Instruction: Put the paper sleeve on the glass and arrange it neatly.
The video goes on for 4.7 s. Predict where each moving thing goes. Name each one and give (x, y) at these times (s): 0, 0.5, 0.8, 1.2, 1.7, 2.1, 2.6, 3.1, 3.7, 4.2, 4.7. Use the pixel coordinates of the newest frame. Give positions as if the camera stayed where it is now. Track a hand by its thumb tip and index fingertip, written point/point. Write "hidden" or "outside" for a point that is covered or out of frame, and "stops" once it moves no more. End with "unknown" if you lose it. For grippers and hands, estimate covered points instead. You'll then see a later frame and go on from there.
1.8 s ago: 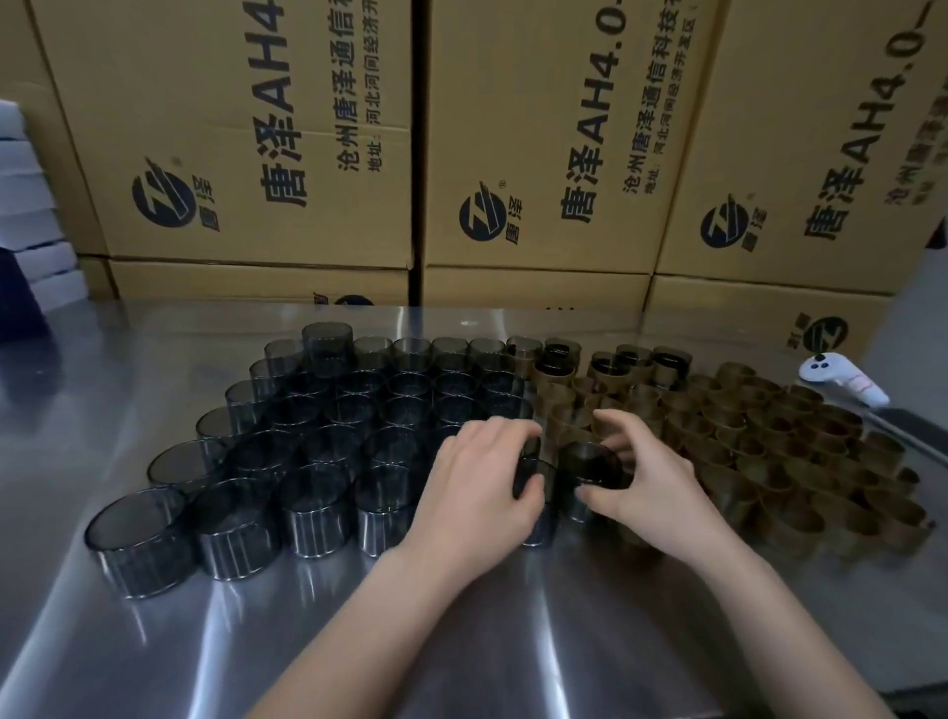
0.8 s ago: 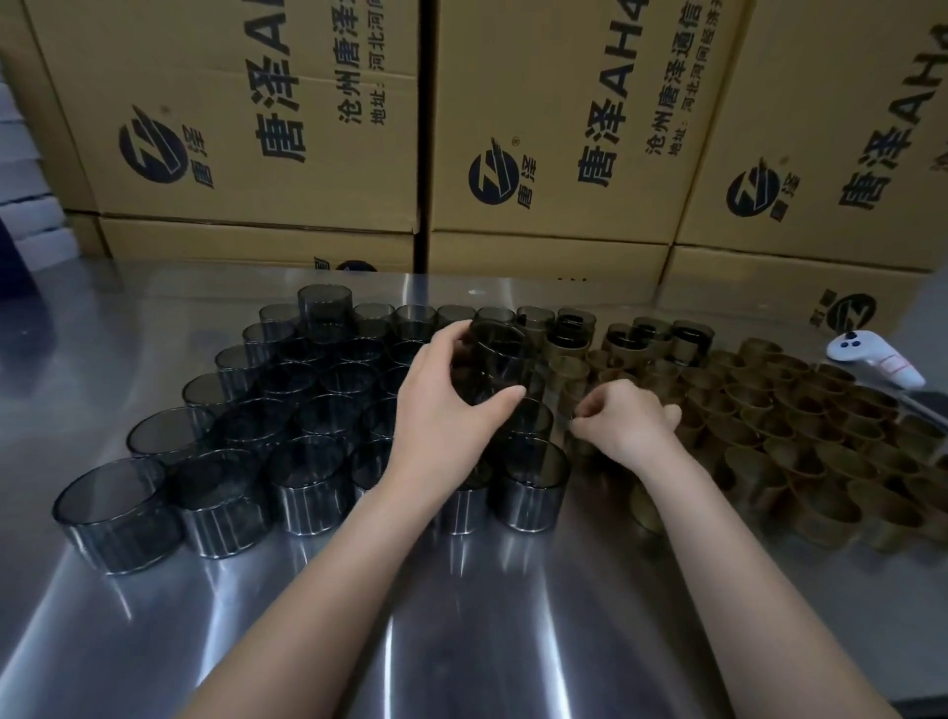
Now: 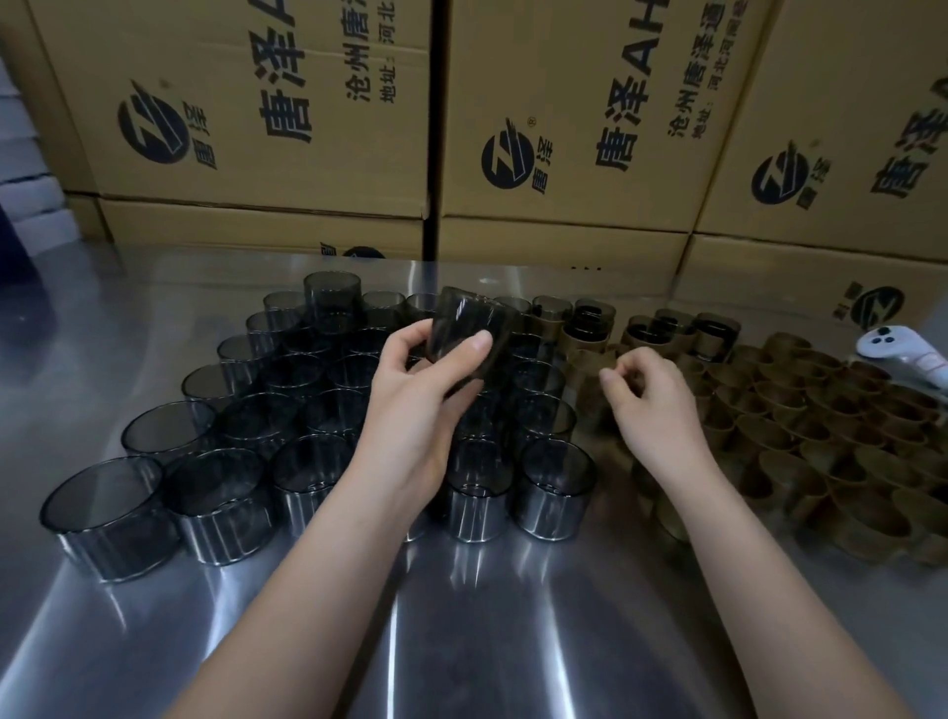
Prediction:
smoky gray glass: (470, 335) (471, 351) (471, 354) (478, 340) (485, 342) (500, 358) (508, 359) (506, 360) (509, 358) (492, 344) (495, 342)
brown paper sleeve: (616, 385) (577, 357) (581, 345) (562, 332) (532, 352) (521, 361) (517, 363) (514, 360) (512, 357) (492, 340) (495, 347)
left hand: (487, 347)/(458, 323) (486, 353)/(450, 332) (486, 358)/(459, 317) (507, 386)/(470, 317) (503, 402)/(505, 305) (518, 363)/(511, 326) (509, 375)/(507, 312) (503, 374)/(500, 316) (503, 364)/(488, 314) (463, 319)/(506, 325) (467, 308)/(490, 300)
right hand: (602, 369)/(608, 380) (565, 367)/(617, 315) (567, 368)/(595, 314) (544, 373)/(583, 301) (514, 392)/(549, 309) (504, 398)/(533, 309) (509, 403)/(543, 299) (515, 396)/(539, 307) (520, 385)/(526, 319) (524, 335)/(495, 312) (528, 330)/(500, 312)

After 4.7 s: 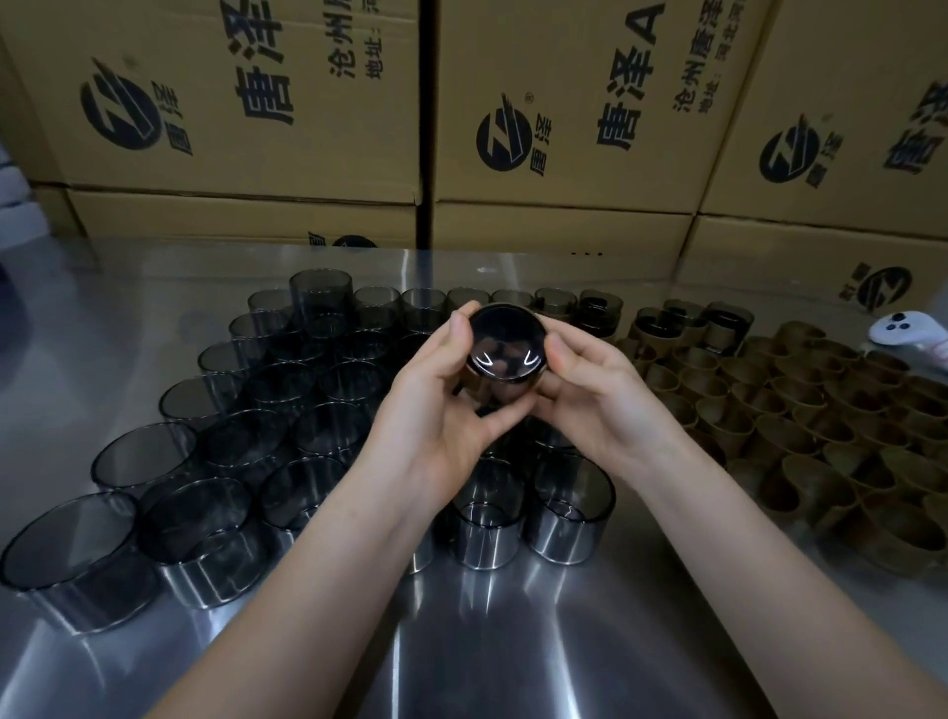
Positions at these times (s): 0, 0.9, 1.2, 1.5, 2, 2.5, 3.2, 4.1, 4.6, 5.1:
smoky gray glass: (502, 351) (527, 366) (533, 391) (548, 397) (543, 420) (561, 429) (582, 396) (537, 373) (641, 322) (582, 310)
brown paper sleeve: (502, 357) (525, 367) (528, 384) (540, 389) (539, 398) (554, 404) (577, 388) (531, 375) (635, 325) (577, 314)
left hand: (471, 318)/(495, 304) (485, 334)/(506, 309) (486, 365)/(508, 324) (509, 348)/(535, 339) (477, 322)/(550, 377) (496, 328)/(536, 388) (584, 383)/(559, 330) (541, 369)/(499, 307) (487, 371)/(510, 345) (503, 386)/(539, 381)
right hand: (539, 339)/(506, 316) (556, 353)/(525, 313) (556, 318)/(511, 331) (534, 329)/(519, 350) (535, 335)/(516, 361) (546, 325)/(536, 362) (622, 321)/(579, 335) (534, 338)/(529, 317) (645, 309)/(647, 312) (589, 291)/(602, 302)

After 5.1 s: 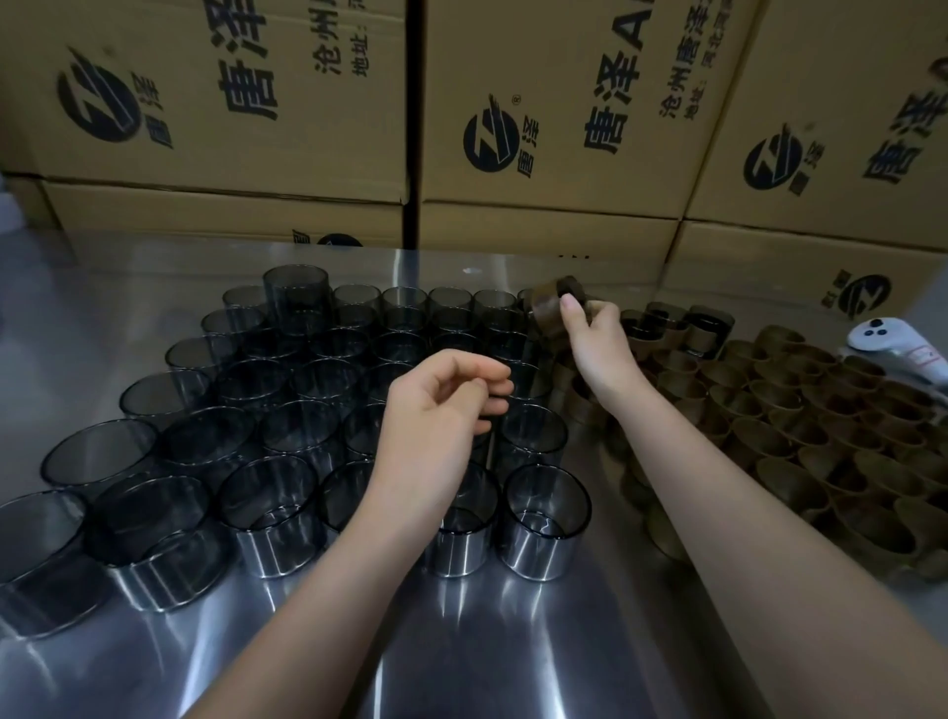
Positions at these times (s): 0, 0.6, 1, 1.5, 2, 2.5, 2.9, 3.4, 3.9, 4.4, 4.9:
smoky gray glass: (560, 310) (572, 331) (564, 337) stops
brown paper sleeve: (555, 314) (569, 340) (561, 347) stops
smoky gray glass: (298, 298) (298, 298) (298, 298) (298, 298) (298, 298) (298, 298) (312, 300) (369, 290) (434, 313) (449, 328) (472, 352)
left hand: (475, 385)/(510, 379) (477, 387)/(511, 378) (479, 388)/(514, 381) (485, 392)/(527, 387) (401, 365)/(431, 371) (382, 368)/(406, 383) (374, 372)/(397, 387) (384, 359)/(378, 323) (480, 364)/(401, 271) (495, 374)/(443, 283) (497, 400)/(465, 294)
right hand: (568, 292)/(583, 303) (559, 326)/(588, 311) (553, 329)/(575, 318) (562, 325)/(556, 311) (348, 302)/(327, 248) (321, 303)/(308, 265) (324, 301)/(325, 291) (397, 287)/(405, 293) (480, 323)/(455, 345) (493, 343)/(461, 358) (619, 367)/(594, 355)

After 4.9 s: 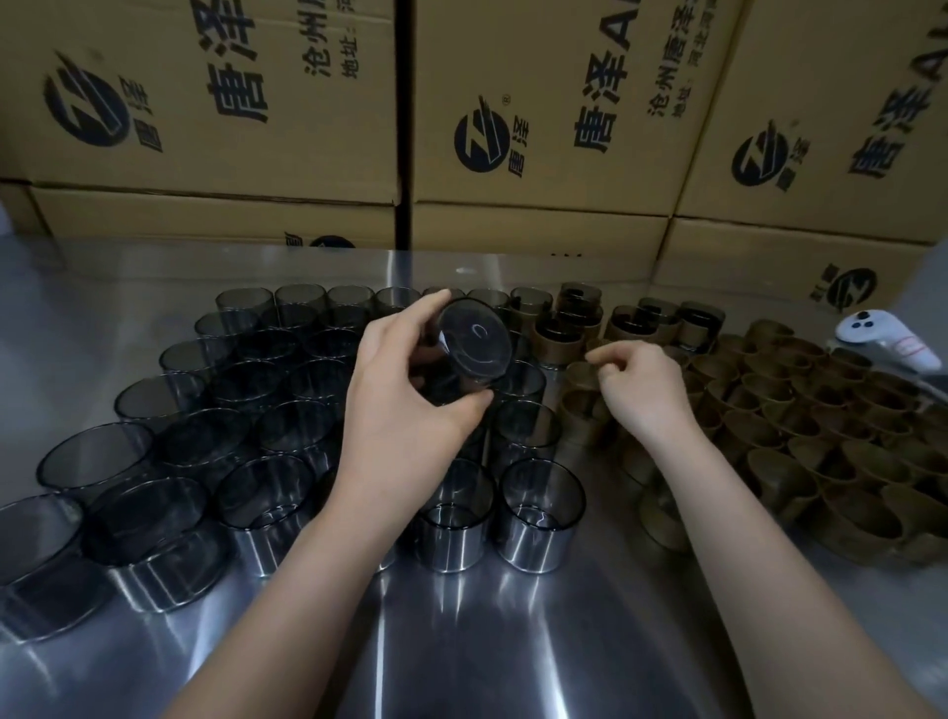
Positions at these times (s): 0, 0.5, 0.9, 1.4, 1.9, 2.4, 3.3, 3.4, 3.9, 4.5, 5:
smoky gray glass: (465, 348) (457, 348) (445, 344) (444, 351) (454, 366) (467, 368) (462, 368) (461, 368) (465, 363) stops
brown paper sleeve: (584, 378) (584, 378) (584, 381) (590, 331) (546, 317) (492, 354) (474, 361) (474, 360) (465, 357) (468, 351) (467, 360)
left hand: (491, 396)/(458, 292) (488, 398)/(455, 299) (481, 396)/(453, 305) (477, 406)/(455, 311) (473, 357)/(467, 319) (466, 322)/(489, 323) (471, 370)/(461, 327) (472, 372)/(465, 328) (471, 362)/(465, 325) (448, 332)/(477, 318) (445, 340)/(465, 308)
right hand: (611, 362)/(587, 351) (609, 394)/(579, 382) (604, 388)/(583, 390) (593, 324)/(600, 342) (543, 340)/(576, 299) (477, 393)/(489, 298) (485, 403)/(478, 303) (491, 400)/(481, 304) (484, 393)/(480, 306) (507, 339)/(468, 315) (510, 348)/(474, 323)

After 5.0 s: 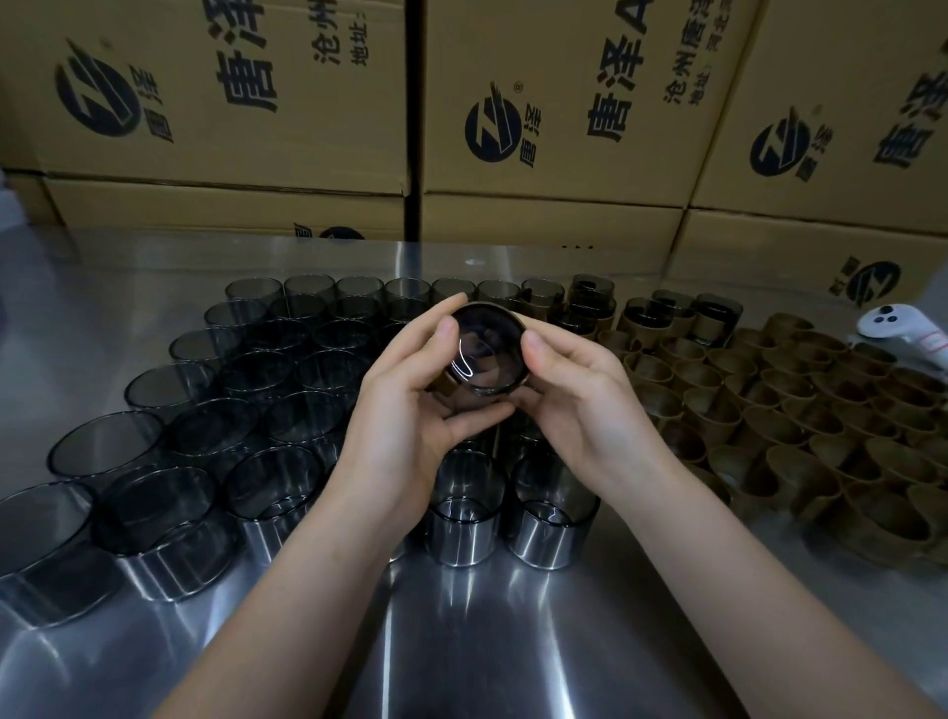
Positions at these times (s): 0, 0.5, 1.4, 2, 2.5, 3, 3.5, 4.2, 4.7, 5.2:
smoky gray glass: (481, 353) (488, 356) (504, 419) (517, 424) (527, 407) (546, 390) (531, 368) (563, 311) (617, 332) (592, 349)
brown paper sleeve: (481, 348) (485, 355) (503, 398) (515, 406) (528, 402) (546, 389) (532, 371) (559, 315) (607, 339) (588, 361)
left hand: (457, 329)/(477, 298) (456, 334)/(478, 296) (445, 317)/(494, 372) (469, 317)/(502, 386) (459, 314)/(521, 357) (596, 413)/(538, 330) (558, 386)/(514, 320) (512, 372)/(498, 304) (496, 377)/(525, 365) (506, 387)/(535, 385)
right hand: (523, 339)/(486, 313) (536, 315)/(488, 319) (521, 322)/(493, 354) (517, 313)/(500, 364) (568, 316)/(527, 337) (623, 317)/(571, 308) (608, 299)/(572, 299) (577, 300)/(604, 270) (598, 332)/(647, 296) (573, 355)/(600, 312)

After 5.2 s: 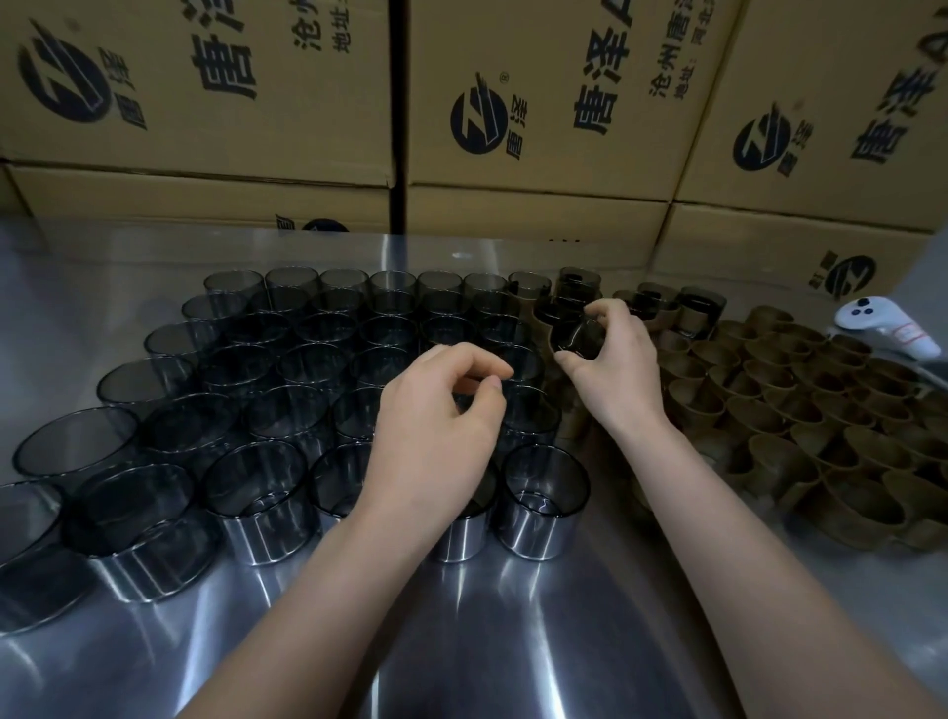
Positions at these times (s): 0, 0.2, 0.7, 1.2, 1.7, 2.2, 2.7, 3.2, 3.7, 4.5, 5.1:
smoky gray glass: (579, 341) (574, 347) (566, 351) (558, 349) (546, 331) stops
brown paper sleeve: (575, 353) (568, 360) (562, 365) (553, 364) (542, 344) stops
smoky gray glass: (539, 501) (539, 501) (539, 501) (539, 501) (539, 501) (547, 500) (556, 481) (510, 363) (441, 327) (423, 330) (442, 325)
brown paper sleeve: (569, 411) (569, 411) (569, 411) (569, 411) (569, 411) (569, 411) (569, 411) (572, 398) (576, 386) (589, 333) (572, 322)
left hand: (493, 379)/(522, 377) (498, 386)/(525, 385) (507, 393)/(532, 394) (519, 400)/(542, 401) (576, 447)/(563, 457) (587, 533)/(568, 505) (585, 479)/(570, 476) (479, 321)/(500, 330) (396, 309)/(451, 320) (382, 286)/(436, 304) (403, 284)/(469, 313)
right hand: (559, 347)/(587, 304) (559, 347)/(577, 320) (564, 340)/(577, 326) (574, 340)/(570, 330) (552, 355)/(570, 312) (583, 341)/(576, 312) (576, 358)/(558, 346) (558, 374)/(551, 386) (580, 356)/(570, 351) (600, 330)/(584, 282) (579, 310)/(582, 296)

